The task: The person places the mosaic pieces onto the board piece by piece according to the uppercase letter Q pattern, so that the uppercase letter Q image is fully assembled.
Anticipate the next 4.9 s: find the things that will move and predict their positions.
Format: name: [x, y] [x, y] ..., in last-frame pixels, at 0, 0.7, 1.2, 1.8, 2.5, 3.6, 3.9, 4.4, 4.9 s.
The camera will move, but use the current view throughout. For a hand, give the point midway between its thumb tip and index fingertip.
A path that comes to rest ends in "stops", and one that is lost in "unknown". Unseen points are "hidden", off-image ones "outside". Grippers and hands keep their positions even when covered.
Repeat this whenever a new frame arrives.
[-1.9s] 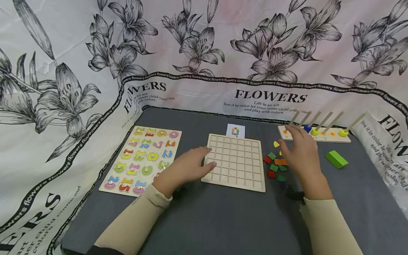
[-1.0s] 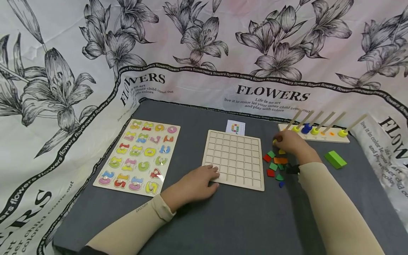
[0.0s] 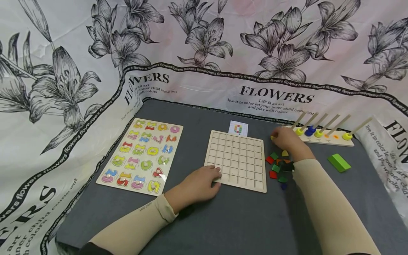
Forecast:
yellow quarter-circle tile: [272, 137] [229, 141] stops
red square tile: [270, 160] [270, 160] [270, 160] [270, 160] [269, 158] [270, 157] [251, 139] [237, 141] [237, 143]
right hand: [273, 136] [232, 140] [230, 142] [252, 135] [271, 161] [271, 156] [255, 138] [241, 139] [240, 141]

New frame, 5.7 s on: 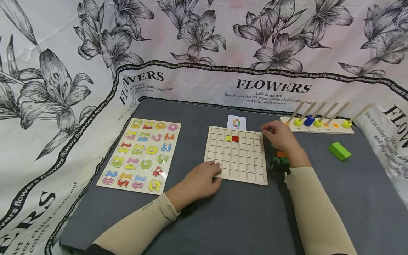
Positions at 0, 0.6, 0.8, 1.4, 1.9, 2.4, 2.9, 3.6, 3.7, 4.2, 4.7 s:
yellow quarter-circle tile: [285, 145] [284, 145] [284, 145] [271, 134] [243, 138] stops
right hand: [264, 131] [283, 144] [284, 144] [274, 134] [248, 136] [247, 138] [247, 138] [277, 137] [279, 140] stops

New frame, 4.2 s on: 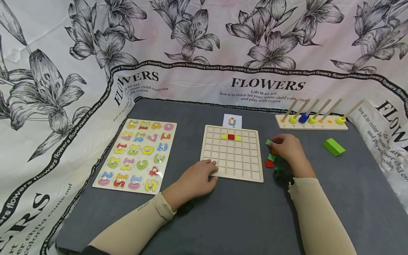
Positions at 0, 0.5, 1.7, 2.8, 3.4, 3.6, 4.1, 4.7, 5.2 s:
green square tile: [268, 142] [268, 142] [238, 143] stops
green square tile: [272, 157] [272, 157] [272, 157] [272, 157] [271, 157] [271, 157] [270, 156] [241, 145] [238, 148]
right hand: [273, 142] [273, 140] [242, 142] [273, 148] [273, 156] [274, 157] [274, 157] [247, 144] [243, 147]

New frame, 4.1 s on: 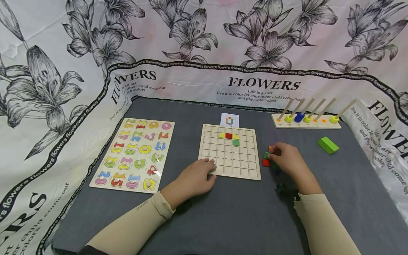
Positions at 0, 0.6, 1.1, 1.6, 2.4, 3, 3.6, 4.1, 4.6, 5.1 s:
green square tile: [266, 154] [239, 144] [235, 147] stops
orange square tile: [280, 150] [280, 150] [280, 150] [280, 150] [280, 150] [280, 150] [281, 150] [274, 142] [224, 136] [221, 139]
right hand: [271, 155] [245, 143] [240, 146] [239, 148] [262, 141] [284, 150] [284, 150] [277, 141] [230, 135] [225, 138]

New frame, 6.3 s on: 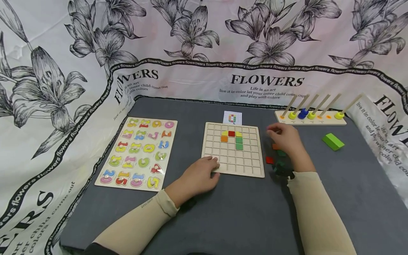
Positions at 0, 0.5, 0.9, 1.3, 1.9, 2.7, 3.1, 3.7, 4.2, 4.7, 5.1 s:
orange square tile: [275, 147] [276, 147] [276, 147] [242, 136] [223, 144] stops
green quarter-circle tile: [281, 154] [281, 154] [281, 154] [281, 154] [281, 154] [281, 154] [281, 154] [280, 153] [257, 145] [224, 149] [223, 151]
right hand: [268, 131] [279, 146] [280, 145] [247, 136] [228, 142] [241, 136] [282, 148] [283, 154] [260, 143] [227, 147] [227, 148]

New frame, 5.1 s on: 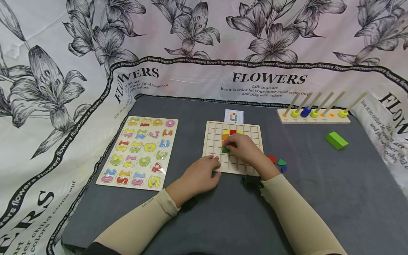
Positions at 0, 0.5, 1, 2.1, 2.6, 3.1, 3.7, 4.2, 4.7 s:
red square tile: [272, 159] [272, 159] [272, 159] [272, 158] [273, 157] [249, 146] [233, 151] stops
right hand: [228, 147] [223, 148] [224, 150] [272, 158] [273, 159] [251, 146] [235, 148] [236, 149] [276, 153]

